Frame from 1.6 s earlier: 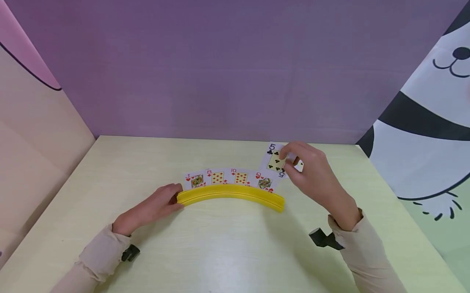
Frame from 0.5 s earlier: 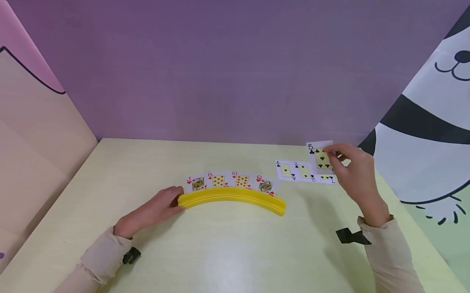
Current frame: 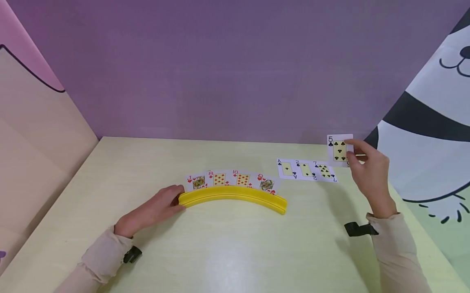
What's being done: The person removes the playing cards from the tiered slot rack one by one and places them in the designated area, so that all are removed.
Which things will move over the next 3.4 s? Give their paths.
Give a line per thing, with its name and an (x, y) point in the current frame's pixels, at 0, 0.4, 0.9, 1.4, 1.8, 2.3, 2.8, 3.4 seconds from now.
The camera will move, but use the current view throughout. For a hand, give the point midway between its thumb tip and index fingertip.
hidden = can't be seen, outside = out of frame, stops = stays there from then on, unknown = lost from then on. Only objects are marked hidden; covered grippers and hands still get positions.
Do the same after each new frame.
five of clubs playing card: (340, 151) (345, 158) (351, 162) (349, 170) (344, 172) stops
right hand: (353, 147) (357, 153) (362, 160) (358, 171) (354, 173) (353, 174) (352, 174) (341, 163)

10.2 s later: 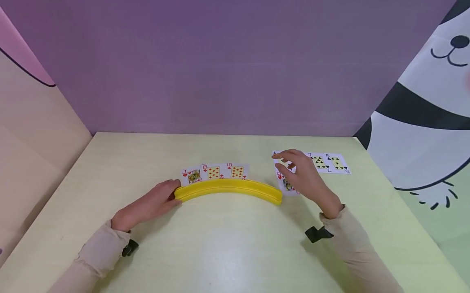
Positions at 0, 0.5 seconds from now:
right hand: (282, 163) (264, 159)

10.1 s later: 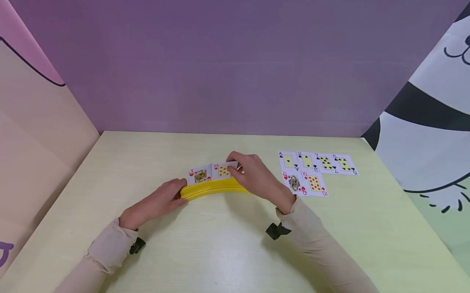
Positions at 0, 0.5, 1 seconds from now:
eight of diamonds playing card: (224, 171) (236, 170) (247, 166)
right hand: (236, 167) (243, 160) (257, 164)

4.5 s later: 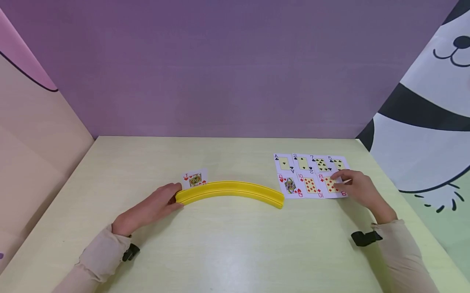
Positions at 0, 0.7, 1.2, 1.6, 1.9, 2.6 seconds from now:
right hand: (336, 182) (334, 183) (335, 184) (334, 185) (335, 185) (324, 174)

